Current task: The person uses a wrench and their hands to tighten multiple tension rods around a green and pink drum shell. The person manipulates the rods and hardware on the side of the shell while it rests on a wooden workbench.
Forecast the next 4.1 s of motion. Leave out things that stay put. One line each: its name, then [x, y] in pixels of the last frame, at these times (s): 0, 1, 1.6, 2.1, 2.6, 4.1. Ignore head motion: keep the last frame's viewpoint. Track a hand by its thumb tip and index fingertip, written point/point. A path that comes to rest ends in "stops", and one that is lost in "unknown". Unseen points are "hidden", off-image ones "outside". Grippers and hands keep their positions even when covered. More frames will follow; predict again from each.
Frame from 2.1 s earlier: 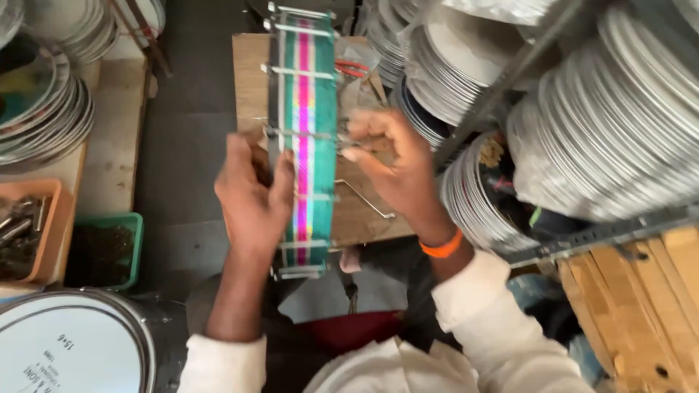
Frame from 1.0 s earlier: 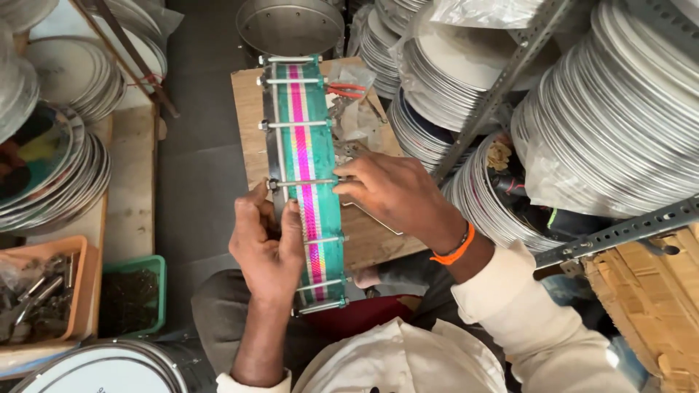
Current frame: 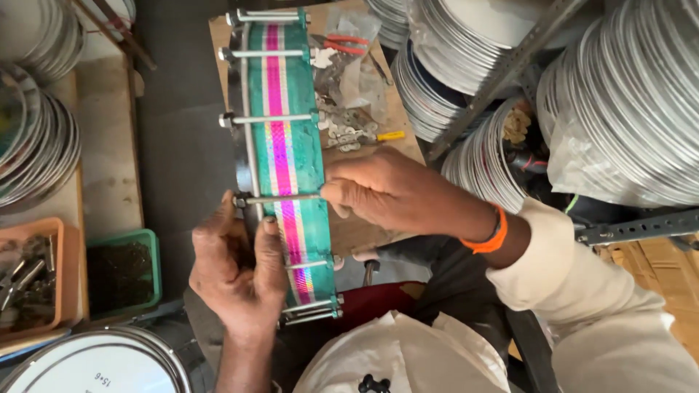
small metal nut: [324, 200] [323, 199] [326, 199] [341, 184] [325, 196] [334, 200]
right hand: [321, 204]/[331, 200] [328, 209]/[328, 194] [334, 209]/[336, 196] [350, 189]/[348, 177] [329, 205]/[332, 186] [342, 188]/[344, 192]

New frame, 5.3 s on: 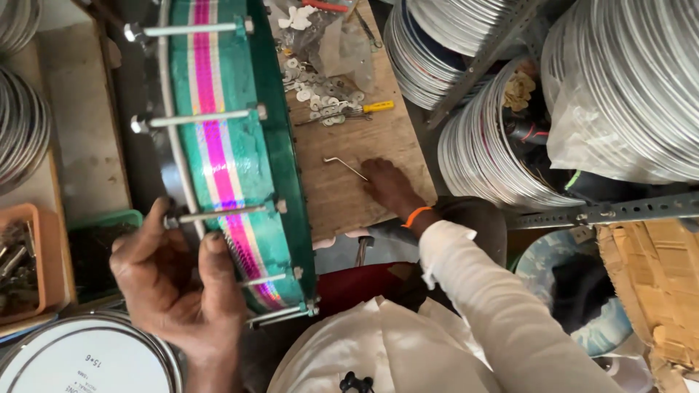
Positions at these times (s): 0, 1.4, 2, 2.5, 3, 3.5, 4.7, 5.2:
green and pink drum shell: [232, 153] [219, 147] [230, 182] [230, 182] [230, 182] [237, 181] [229, 193] [239, 181]
small open-end spanner: [333, 110] [326, 105] outside outside [14, 267] [50, 203] [81, 197] [107, 170]
left hand: [213, 237]/[166, 220] [213, 244]/[165, 226] [306, 371]/[281, 353] [40, 371]/[65, 350] outside outside/[37, 212] [4, 203]/[80, 139] [47, 110]/[115, 139]
right hand: [366, 187]/[364, 169] [356, 121]/[357, 115] [348, 313]/[339, 300] [329, 272]/[321, 262] [320, 233]/[310, 208] [292, 230]/[292, 177] [291, 208]/[286, 188] [297, 213]/[298, 196]

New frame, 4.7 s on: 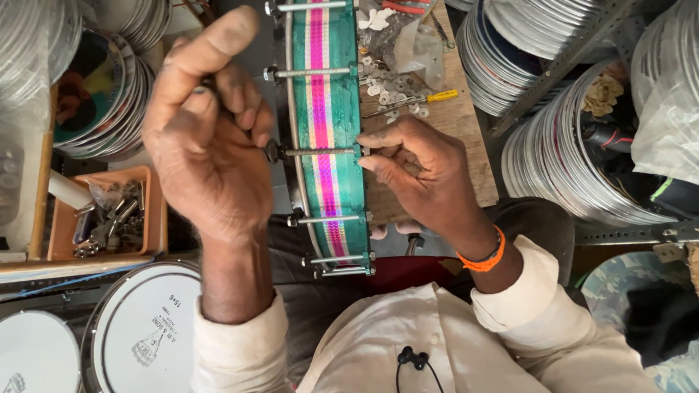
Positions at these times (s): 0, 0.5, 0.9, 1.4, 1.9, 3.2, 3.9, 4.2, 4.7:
green and pink drum shell: [322, 133] [330, 127] [328, 129] [335, 127] [336, 124] [314, 142] [319, 142] [328, 135] [326, 119]
long offset ring wrench: [410, 165] [410, 165] [410, 165] [410, 165] [413, 161] [493, 86] [408, 151] [393, 163] [456, 249]
small open-end spanner: [229, 107] [248, 90] [237, 112] [239, 104] [231, 106] [217, 105] [229, 109] [233, 99] [253, 91]
left hand: [190, 96]/[240, 59] [218, 39]/[254, 70] [195, 81]/[233, 107] [250, 100]/[260, 102] [234, 104]/[245, 77] [223, 95]/[245, 115] [238, 97]/[260, 114] [239, 87]/[263, 114] [268, 82]/[284, 116]
right hand: [365, 163]/[364, 144] [369, 168]/[373, 152] [368, 168]/[368, 143] [412, 145]/[407, 119] [424, 167]/[419, 159] [475, 96]/[454, 98] unknown

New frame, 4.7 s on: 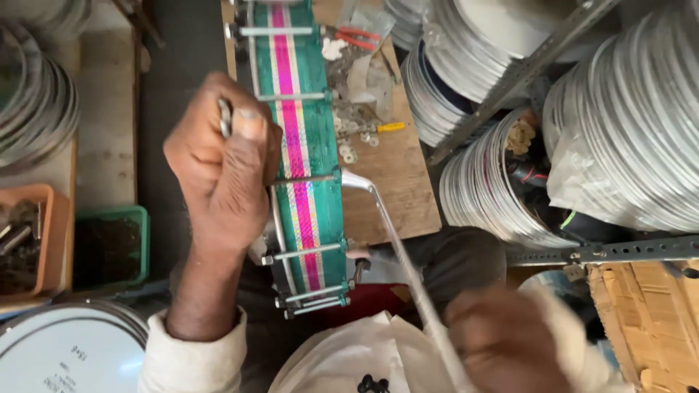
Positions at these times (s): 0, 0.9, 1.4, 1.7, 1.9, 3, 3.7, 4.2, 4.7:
green and pink drum shell: [299, 155] [291, 159] [290, 169] [295, 174] [290, 176] [281, 157] [276, 181] [284, 162] [284, 167]
long offset ring wrench: [410, 273] [414, 275] [359, 113] [356, 179] [355, 219] [338, 194] [361, 84] [341, 165] [346, 213]
small open-end spanner: [229, 126] [219, 129] [197, 134] [194, 130] [183, 131] [181, 107] [200, 121] [196, 109] [193, 110]
left hand: [249, 120]/[256, 149] [235, 124]/[251, 150] [204, 127]/[236, 157] [193, 120]/[233, 151] [179, 125]/[223, 154] [189, 99]/[220, 128] [210, 114]/[231, 143] [210, 104]/[234, 137] [200, 100]/[224, 128]
right hand: [467, 337]/[462, 311] [453, 324]/[468, 310] [369, 31]/[368, 58] [358, 161]/[354, 175] [359, 232]/[353, 247] [336, 239]/[326, 234] [338, 111]/[359, 90] [360, 145]/[344, 153] [355, 238]/[353, 244]

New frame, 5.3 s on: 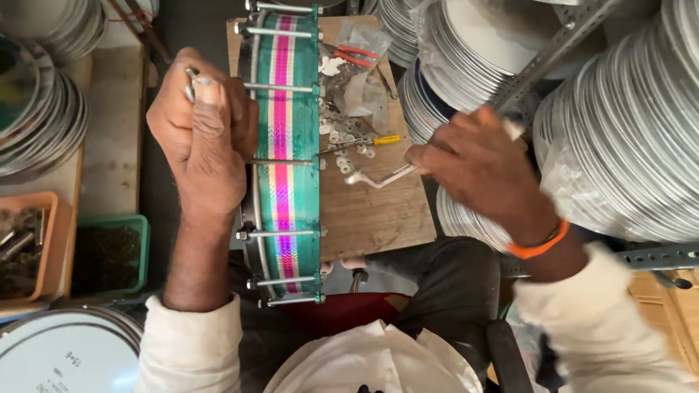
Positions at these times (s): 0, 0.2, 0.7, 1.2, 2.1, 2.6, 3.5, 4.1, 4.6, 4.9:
green and pink drum shell: [284, 155] [276, 154] [276, 146] [293, 153] [280, 148] [288, 150] [269, 146] [289, 149] [283, 154] [282, 156]
long offset ring wrench: [426, 160] [420, 126] [371, 113] [353, 223] [388, 87] [350, 208] [381, 87] [346, 212] [427, 148] [412, 116]
small open-end spanner: [199, 96] [194, 101] [202, 118] [216, 114] [205, 120] [204, 122] [193, 124] [201, 104] [232, 210] [236, 198]
left hand: [206, 87]/[225, 118] [201, 93]/[223, 125] [210, 116]/[237, 141] [225, 112]/[248, 141] [214, 116]/[241, 146] [218, 116]/[244, 142] [202, 122]/[233, 144] [189, 100]/[226, 135] [267, 201]/[231, 171] [261, 190]/[229, 162]
right hand: [418, 163]/[412, 155] [406, 139]/[419, 129] [386, 119]/[394, 96] [353, 235]/[339, 238] [363, 127]/[387, 134] [352, 222]/[347, 233] [366, 117]/[394, 130] [364, 210]/[348, 232] [395, 176]/[385, 164] [382, 142]/[362, 140]

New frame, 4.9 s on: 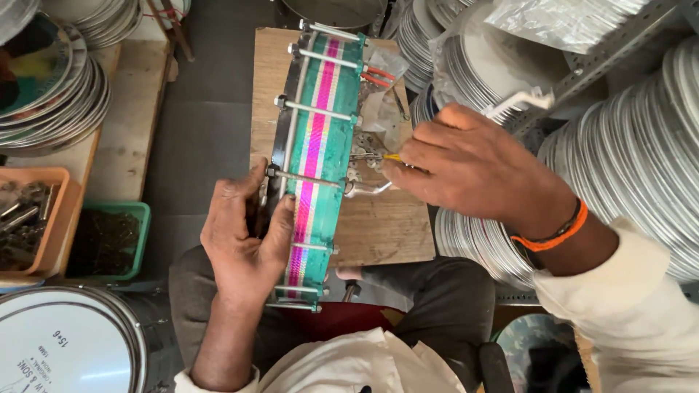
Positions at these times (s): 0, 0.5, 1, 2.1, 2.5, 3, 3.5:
long offset ring wrench: [442, 144] [431, 112] [363, 218] [390, 207] [393, 204] [382, 200] [427, 176]
small open-end spanner: [262, 202] [259, 212] [256, 211] [252, 192] [249, 191] [245, 188] [243, 107]
small metal nut: hidden hidden hidden [354, 185] [352, 184] [351, 182] [340, 191]
left hand: [287, 197]/[260, 166] [291, 202]/[269, 178] [290, 202]/[269, 180] [291, 192]/[268, 162] [289, 191]/[265, 162] [289, 190]/[266, 163] [271, 116]/[252, 96]
right hand: [409, 165]/[391, 160] [398, 166]/[406, 156] [366, 230]/[366, 237] [372, 198]/[370, 193] [365, 201]/[362, 179] [360, 200]/[359, 181] [433, 190]/[429, 176]

